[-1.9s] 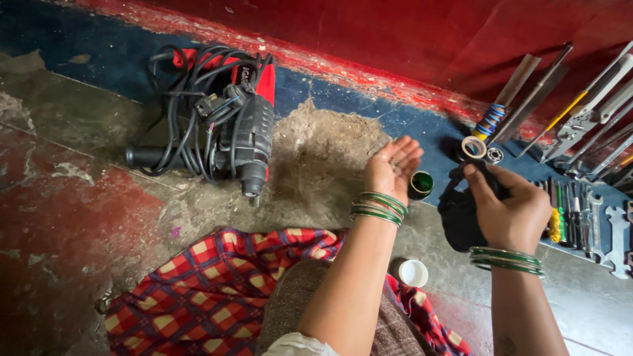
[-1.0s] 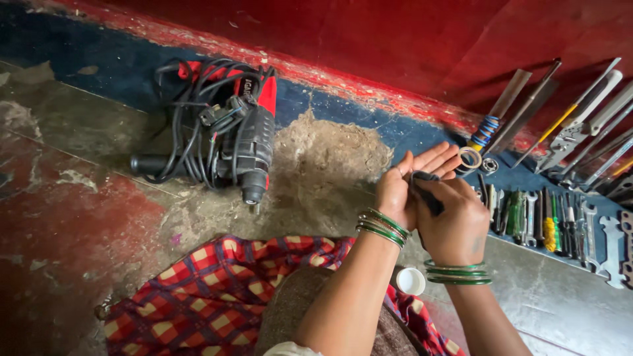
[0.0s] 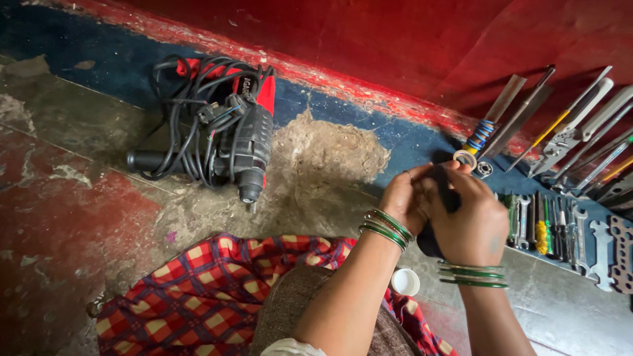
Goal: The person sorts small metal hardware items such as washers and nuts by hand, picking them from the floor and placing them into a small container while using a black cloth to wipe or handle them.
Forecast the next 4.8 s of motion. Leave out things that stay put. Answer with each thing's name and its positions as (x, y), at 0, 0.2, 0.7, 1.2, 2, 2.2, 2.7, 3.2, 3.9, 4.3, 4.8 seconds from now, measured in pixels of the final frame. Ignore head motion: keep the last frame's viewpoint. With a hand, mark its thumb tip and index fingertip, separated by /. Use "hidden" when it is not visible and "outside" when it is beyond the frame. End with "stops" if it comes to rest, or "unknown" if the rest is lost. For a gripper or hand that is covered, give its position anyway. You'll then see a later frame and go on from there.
black cloth: (440, 203) (419, 210) (443, 214) (435, 214) (449, 224) (457, 219) (491, 274) (450, 250) (446, 243) (437, 221) (442, 222)
left hand: (429, 165)/(452, 165) (422, 163)/(451, 163) (442, 165)/(470, 165) (431, 160)/(460, 164) (417, 149)/(451, 143) (413, 145)/(451, 137) (381, 163)/(382, 161) (400, 146)/(410, 146) (397, 144)/(404, 147) (410, 146)/(412, 147) (456, 154)/(448, 177)
right hand: (431, 188)/(446, 169) (416, 208)/(422, 184) (449, 187)/(463, 169) (430, 195)/(436, 174) (462, 183)/(459, 172) (479, 180)/(478, 171) (503, 231)/(505, 228) (442, 245)/(449, 238) (443, 202)/(451, 197) (438, 177)/(451, 173) (457, 178)/(466, 174)

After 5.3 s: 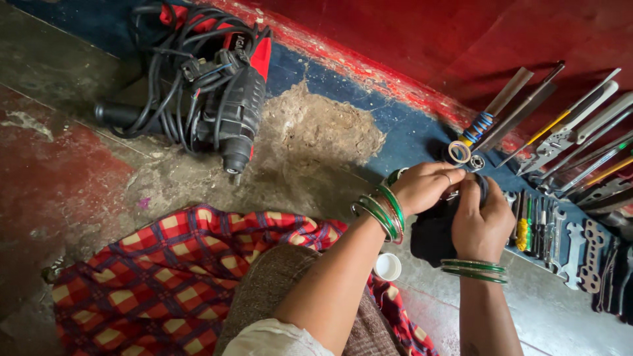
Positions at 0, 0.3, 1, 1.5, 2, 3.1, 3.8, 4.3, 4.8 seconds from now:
black cloth: (433, 230) (428, 227) (434, 224) (429, 231) (447, 272) stops
handful of small metal nuts and washers: hidden hidden hidden (392, 160) (393, 159) (430, 181) (435, 186) hidden hidden
left hand: (461, 172)/(466, 179) (450, 169)/(446, 186) (394, 134)/(402, 146) (386, 130)/(406, 137) (396, 135)/(410, 137) (432, 154)/(456, 168) (438, 151)/(469, 170) (427, 150)/(452, 162) (416, 140)/(444, 149)
right hand: (472, 176)/(471, 181) (461, 176)/(465, 181) (458, 170)/(463, 180) (484, 187)/(444, 184) (506, 270)/(508, 259) (458, 187)/(460, 173) (488, 178)/(482, 180) (441, 180)/(448, 174) (428, 186)/(430, 175)

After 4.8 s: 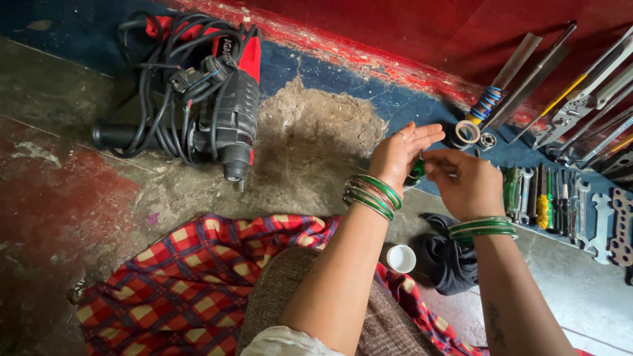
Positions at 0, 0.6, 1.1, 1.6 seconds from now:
left hand: (411, 123)/(441, 128) (431, 125)/(459, 132) (353, 94)/(389, 79) (319, 97)/(311, 95)
right hand: (428, 168)/(429, 156) (436, 171)/(433, 161) (451, 194)/(445, 179) (463, 198)/(460, 188)

